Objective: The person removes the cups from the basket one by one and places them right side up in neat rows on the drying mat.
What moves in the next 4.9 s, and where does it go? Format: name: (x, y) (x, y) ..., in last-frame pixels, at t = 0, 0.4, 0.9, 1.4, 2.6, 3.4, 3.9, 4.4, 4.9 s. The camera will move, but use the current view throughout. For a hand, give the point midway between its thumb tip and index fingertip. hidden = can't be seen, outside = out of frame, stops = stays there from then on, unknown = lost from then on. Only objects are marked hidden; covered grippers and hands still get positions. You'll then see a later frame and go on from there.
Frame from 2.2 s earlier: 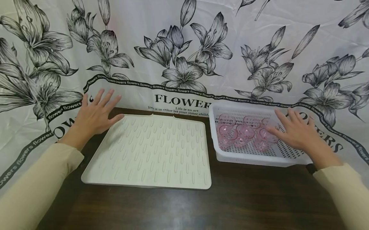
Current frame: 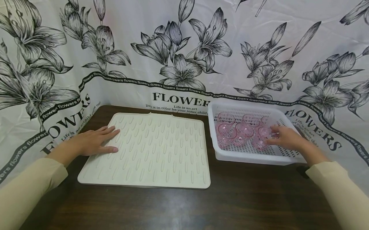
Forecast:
clear pink cup: (262, 137) (262, 137) (265, 132) (265, 123) (219, 125) (194, 148) (186, 155) (189, 155) (189, 156)
right hand: (265, 135) (264, 135) (267, 129) (267, 120) (220, 122) (191, 147) (183, 153) (186, 153) (199, 134)

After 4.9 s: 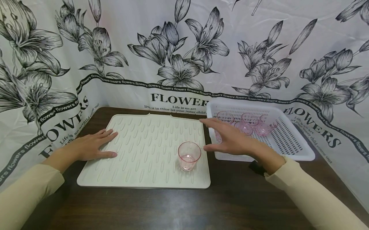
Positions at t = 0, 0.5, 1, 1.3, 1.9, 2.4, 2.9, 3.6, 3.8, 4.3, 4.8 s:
clear pink cup: (265, 125) (265, 125) (265, 125) (265, 125) (265, 125) (265, 125) (263, 124) (263, 124) (264, 120) (266, 116) (264, 111)
right hand: (198, 134) (233, 105) (254, 98) (260, 99) (269, 106) (268, 115) (266, 121) (268, 120) (269, 117) (269, 111) (267, 106)

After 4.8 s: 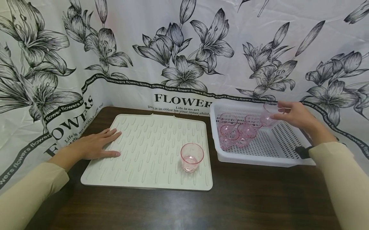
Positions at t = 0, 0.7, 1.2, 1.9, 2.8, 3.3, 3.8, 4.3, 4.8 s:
clear pink cup: (269, 114) (242, 105) (221, 107) (199, 114) (192, 123) (190, 128) stops
right hand: (271, 108) (243, 102) (221, 103) (197, 110) (189, 119) (185, 123) (186, 123) (206, 104) (236, 102)

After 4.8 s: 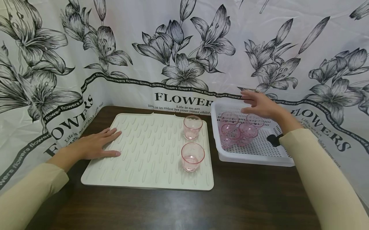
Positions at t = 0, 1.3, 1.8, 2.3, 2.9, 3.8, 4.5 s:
clear pink cup: (254, 121) (252, 122) (252, 122) (255, 119) (255, 113) (228, 103) (198, 106)
right hand: (238, 101) (253, 121) (252, 121) (255, 118) (255, 110) (229, 99) (197, 101)

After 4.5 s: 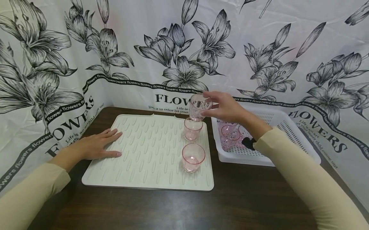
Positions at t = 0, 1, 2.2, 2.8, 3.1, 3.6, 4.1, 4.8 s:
clear pink cup: (199, 107) (171, 118) (167, 126) stops
right hand: (198, 103) (167, 114) (162, 122) (164, 115) (173, 102) (210, 96) (232, 112) (243, 126)

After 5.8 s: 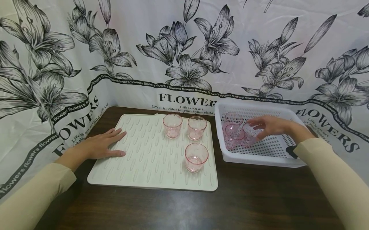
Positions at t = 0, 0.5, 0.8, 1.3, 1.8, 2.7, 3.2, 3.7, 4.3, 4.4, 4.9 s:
clear pink cup: (251, 134) (253, 130) (251, 125) (250, 117) (236, 113) (193, 118) (172, 136) (162, 149) stops
right hand: (248, 132) (249, 127) (250, 120) (248, 111) (236, 107) (191, 113) (167, 132) (157, 146) (156, 149) (156, 148) (163, 135)

